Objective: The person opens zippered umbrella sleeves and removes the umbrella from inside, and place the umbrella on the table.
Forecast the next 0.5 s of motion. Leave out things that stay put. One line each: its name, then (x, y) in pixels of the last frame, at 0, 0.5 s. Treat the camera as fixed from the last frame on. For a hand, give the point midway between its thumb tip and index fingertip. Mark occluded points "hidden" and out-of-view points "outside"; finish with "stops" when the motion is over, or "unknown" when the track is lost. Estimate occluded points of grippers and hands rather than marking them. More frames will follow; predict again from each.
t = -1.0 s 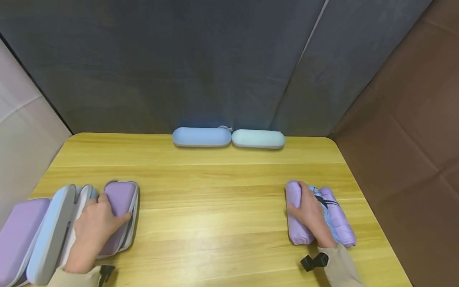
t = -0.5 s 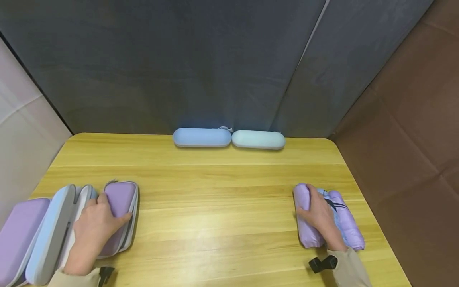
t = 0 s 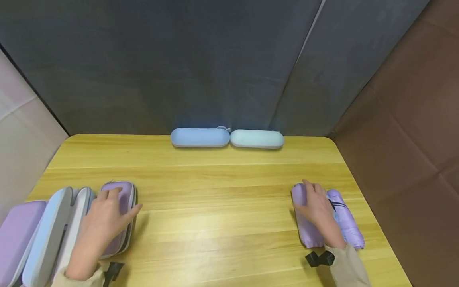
left hand: (123, 196) (158, 145)
right hand: (289, 190) (239, 162)

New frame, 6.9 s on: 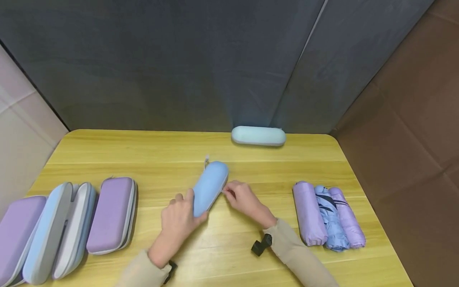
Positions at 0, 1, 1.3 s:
blue capsule-shaped umbrella case: (209, 190) (200, 196) (200, 197)
left hand: (189, 205) (188, 166) (195, 176)
right hand: (215, 192) (207, 197) (207, 197)

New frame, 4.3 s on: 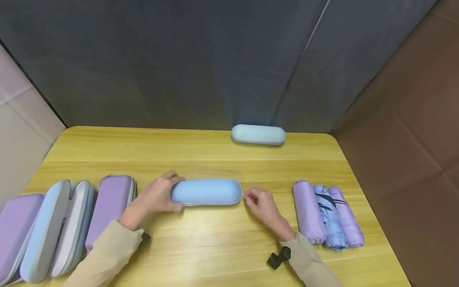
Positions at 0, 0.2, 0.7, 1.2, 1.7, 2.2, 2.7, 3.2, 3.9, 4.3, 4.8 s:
blue capsule-shaped umbrella case: (206, 192) (206, 192) (207, 192) (206, 192) (206, 192) (206, 192) (206, 191) (206, 193) (204, 195) (206, 199) (209, 204)
left hand: (175, 192) (175, 192) (175, 192) (175, 193) (175, 193) (175, 193) (175, 193) (175, 193) (167, 189) (176, 174) (199, 169)
right hand: (235, 196) (236, 196) (235, 201) (234, 204) (232, 204) (231, 206) (216, 208) (192, 212) (225, 193) (215, 212) (204, 223)

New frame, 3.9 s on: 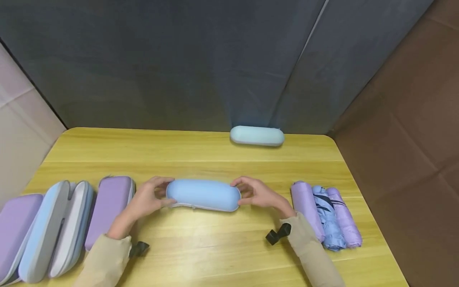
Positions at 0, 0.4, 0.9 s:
blue capsule-shaped umbrella case: (203, 195) (204, 200) (207, 205)
left hand: (166, 190) (175, 174) (197, 170)
right hand: (224, 194) (214, 213) (202, 224)

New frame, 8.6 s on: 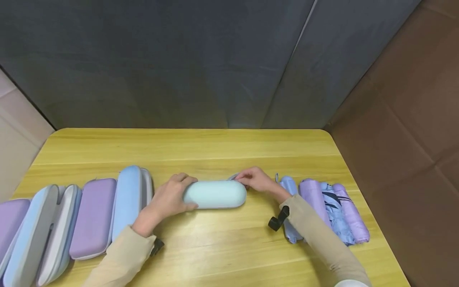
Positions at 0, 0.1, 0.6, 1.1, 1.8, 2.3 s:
mint green umbrella case: (214, 195) (214, 194) (213, 192) (213, 188) (205, 199) (206, 203)
left hand: (188, 192) (188, 192) (187, 190) (188, 193) (195, 198) (197, 179)
right hand: (226, 181) (227, 180) (236, 182) (235, 188) (213, 207) (213, 203)

